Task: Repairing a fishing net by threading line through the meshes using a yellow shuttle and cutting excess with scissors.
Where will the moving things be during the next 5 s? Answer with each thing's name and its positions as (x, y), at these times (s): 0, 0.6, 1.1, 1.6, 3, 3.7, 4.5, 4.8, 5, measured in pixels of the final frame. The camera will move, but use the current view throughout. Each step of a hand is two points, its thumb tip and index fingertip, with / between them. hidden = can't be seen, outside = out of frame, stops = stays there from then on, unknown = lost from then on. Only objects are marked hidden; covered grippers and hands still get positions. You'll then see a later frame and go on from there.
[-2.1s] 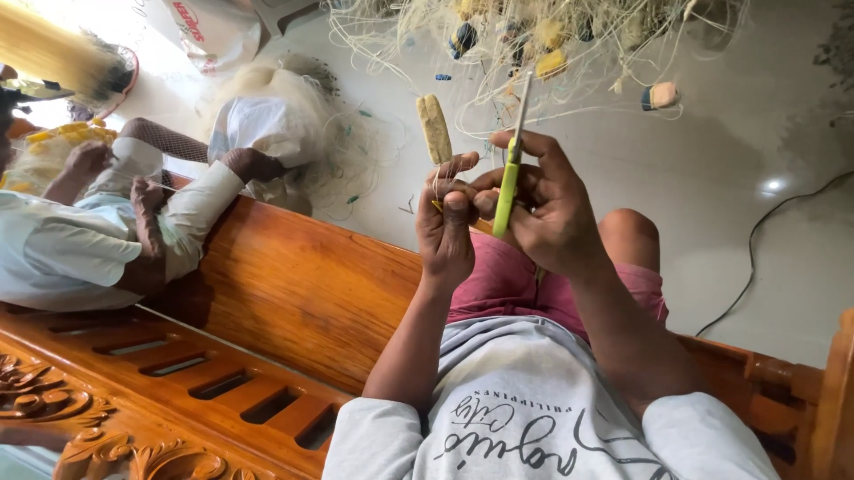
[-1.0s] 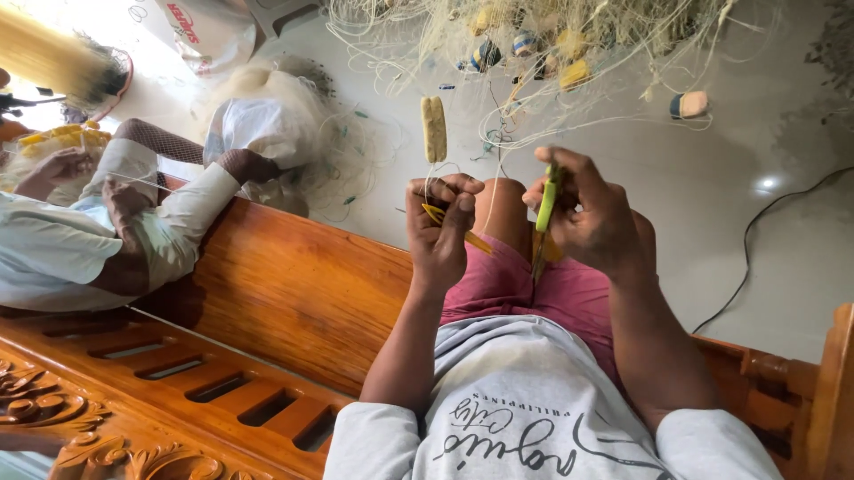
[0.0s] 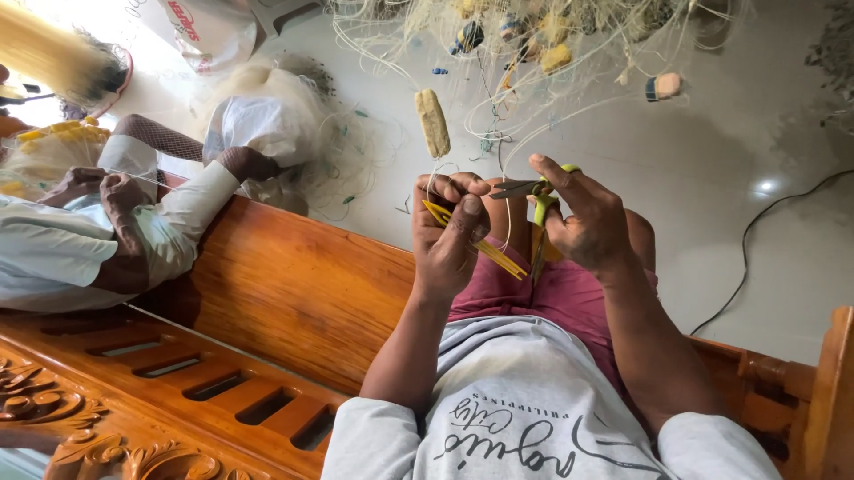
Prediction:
green-handled scissors: (536, 189) (533, 191) (552, 191) (511, 215) (467, 293) stops
yellow netting shuttle: (474, 240) (472, 237) (462, 232) (462, 218) (448, 193) (444, 202) (502, 215) (555, 202) (520, 234)
fishing net line with tan float: (432, 124) (433, 128) (425, 127) (425, 112) (418, 75) (393, 94) (398, 80) (405, 85) (384, 75)
left hand: (477, 198)/(452, 198) (481, 199)/(458, 201) (467, 194)/(446, 199) (464, 178)/(445, 183) (413, 143)/(426, 146) (400, 161)/(414, 165) (381, 156)/(411, 154) (390, 154)/(402, 154) (381, 150)/(390, 149)
right hand: (533, 196)/(534, 158) (528, 196)/(533, 157) (536, 196)/(548, 153) (486, 224)/(501, 174) (498, 291)/(474, 281) (479, 253)/(473, 243) (496, 229)/(503, 192) (531, 236)/(544, 180) (516, 260)/(514, 214)

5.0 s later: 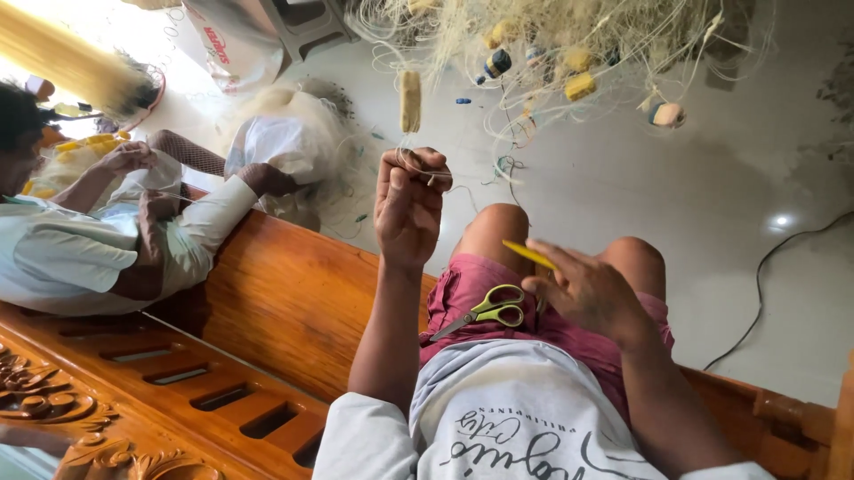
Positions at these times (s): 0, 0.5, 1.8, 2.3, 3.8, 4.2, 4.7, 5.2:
yellow netting shuttle: (532, 256) (581, 216) (616, 173) (623, 194) (604, 197) (602, 173) (627, 167) (625, 171)
fishing net line with tan float: (410, 101) (468, 119) (470, 127) (455, 121) (497, 131) (489, 135) (477, 135) (499, 130)
left hand: (403, 171)/(412, 170) (487, 185)/(469, 189) (552, 228)/(495, 209) (506, 208)/(460, 198) (558, 228)/(512, 209) (554, 221)/(509, 212) (523, 209)/(482, 211) (519, 205)/(499, 212)
right hand: (528, 281)/(527, 236) (586, 218)/(575, 202) (633, 179)/(626, 165) (649, 190)/(626, 181) (631, 186)/(614, 171) (616, 174)/(608, 159) (653, 166)/(646, 146) (656, 169)/(658, 130)

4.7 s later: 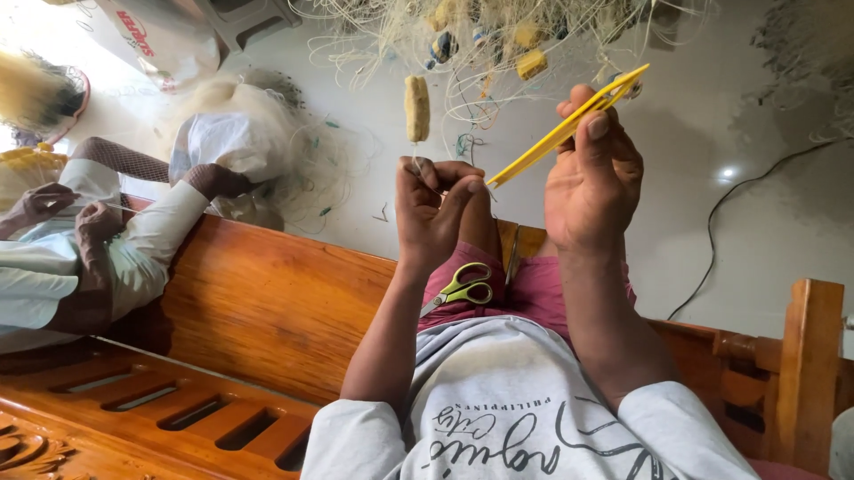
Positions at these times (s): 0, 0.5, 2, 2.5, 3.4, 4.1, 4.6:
yellow netting shuttle: (567, 127) (566, 132) (700, 156) (519, 192) (520, 157) (528, 165) (528, 167)
fishing net line with tan float: (416, 108) (438, 101) (394, 106) (397, 106) (427, 115) (408, 117) (418, 117)
left hand: (472, 181)/(431, 188) (469, 178)/(448, 187) (457, 187)/(416, 183) (465, 188)/(426, 175) (453, 182)/(464, 184) (435, 179)/(442, 178) (457, 178)/(437, 186)
right hand: (592, 124)/(584, 103) (594, 126)/(594, 86) (750, 147)/(715, 132) (487, 201)/(489, 171) (471, 160)/(473, 153) (489, 153)/(489, 150) (486, 156)/(486, 155)

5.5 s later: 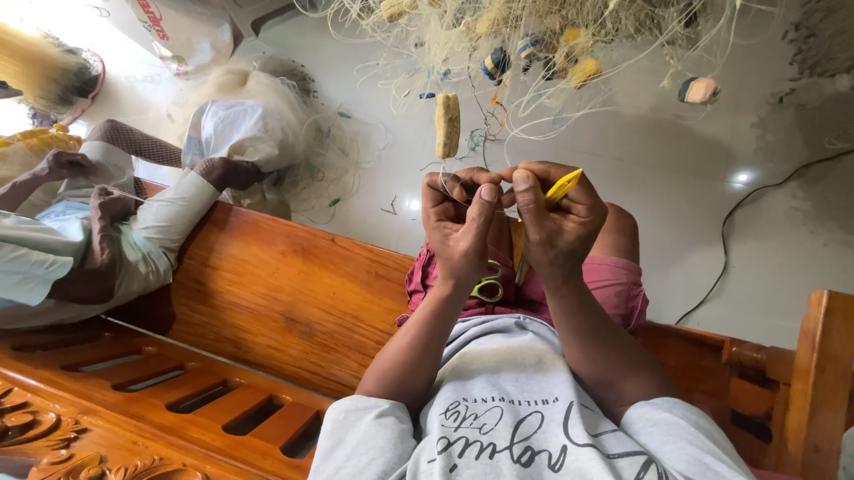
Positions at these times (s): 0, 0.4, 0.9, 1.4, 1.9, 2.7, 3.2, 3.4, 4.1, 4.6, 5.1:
yellow netting shuttle: (559, 189) (561, 194) (562, 197) (558, 185) (496, 184) (508, 250) (501, 187) (503, 175) (555, 227) (525, 203) (508, 188)
fishing net line with tan float: (447, 125) (447, 123) (444, 122) (436, 122) (454, 128) (437, 112) (432, 109) (437, 111) (438, 112) (442, 117) (416, 104)
left hand: (490, 188)/(462, 194) (490, 186)/(463, 192) (490, 184)/(462, 191) (486, 184)/(455, 196) (502, 197)/(468, 199) (484, 177)/(453, 182) (482, 176)/(450, 183) (485, 179)/(456, 185) (483, 173)/(457, 177) (493, 179)/(460, 185) (472, 181)/(434, 176)
right hand: (519, 173)/(521, 167) (523, 176)/(526, 170) (522, 179)/(526, 173) (563, 206)/(531, 148) (508, 185)/(504, 154) (512, 267)/(502, 248) (513, 202)/(508, 186) (523, 188)/(523, 167) (550, 216)/(532, 210) (514, 200)/(522, 232) (529, 193)/(517, 202)

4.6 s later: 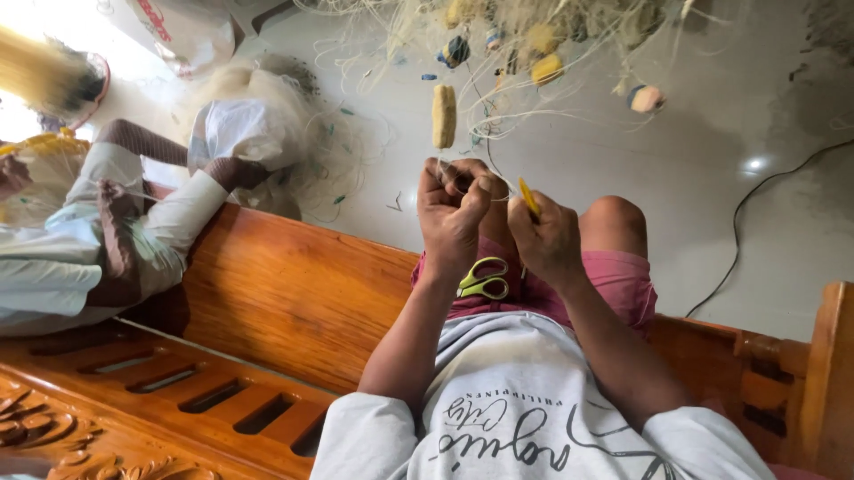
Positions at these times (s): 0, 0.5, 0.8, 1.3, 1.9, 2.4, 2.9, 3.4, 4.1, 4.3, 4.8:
yellow netting shuttle: (530, 201) (511, 188) (485, 168) (478, 169) (521, 184) (568, 163) (601, 189) (502, 218) (457, 182) (506, 251) (523, 264)
fishing net line with tan float: (443, 116) (417, 104) (417, 100) (448, 99) (428, 109) (409, 103) (429, 101) (427, 86) (454, 105) (441, 106) (423, 103)
left hand: (496, 179)/(463, 185) (474, 181)/(436, 176) (462, 175)/(437, 174) (456, 175)/(460, 171) (480, 181)/(443, 180) (438, 173)/(418, 177) (480, 168)/(437, 175) (446, 148)/(434, 158) (431, 167)/(460, 174) (435, 176)/(457, 180) (462, 174)/(438, 178)
right hand: (519, 198)/(527, 231) (532, 193)/(521, 202) (513, 164)/(500, 165) (478, 188)/(484, 138) (508, 195)/(522, 202) (539, 156)/(519, 162) (556, 193)/(534, 191) (487, 243)/(495, 221) (472, 191)/(472, 165) (501, 265)/(505, 265) (501, 277)/(495, 261)

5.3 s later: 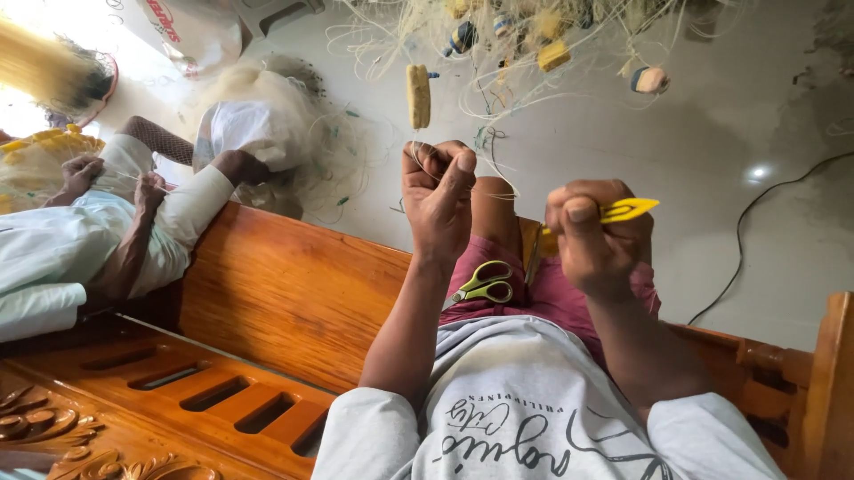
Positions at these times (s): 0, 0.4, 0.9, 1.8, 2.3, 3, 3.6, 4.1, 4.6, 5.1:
yellow netting shuttle: (607, 215) (530, 123) (572, 112) (534, 215) (504, 245) (451, 148) (495, 176) (478, 149) (446, 216) (426, 262)
fishing net line with tan float: (418, 96) (430, 96) (440, 99) (374, 86) (346, 82) (368, 97) (343, 75) (297, 61) (314, 79) (325, 102)
left hand: (467, 157)/(433, 167) (445, 156)/(436, 170) (469, 151)/(483, 152) (459, 148)/(382, 153) (434, 139)/(365, 150) (459, 182)/(380, 169) (374, 136)/(357, 145) (326, 129)/(316, 138) (342, 148)/(325, 157) (352, 171)/(326, 173)
right hand: (563, 193)/(553, 197) (528, 116)/(519, 111) (574, 120)/(580, 98) (538, 192)/(516, 186) (508, 211)/(484, 212) (465, 150)/(453, 134) (491, 205)/(493, 163) (454, 160)/(450, 122) (425, 219)/(411, 199) (408, 249)/(387, 240)

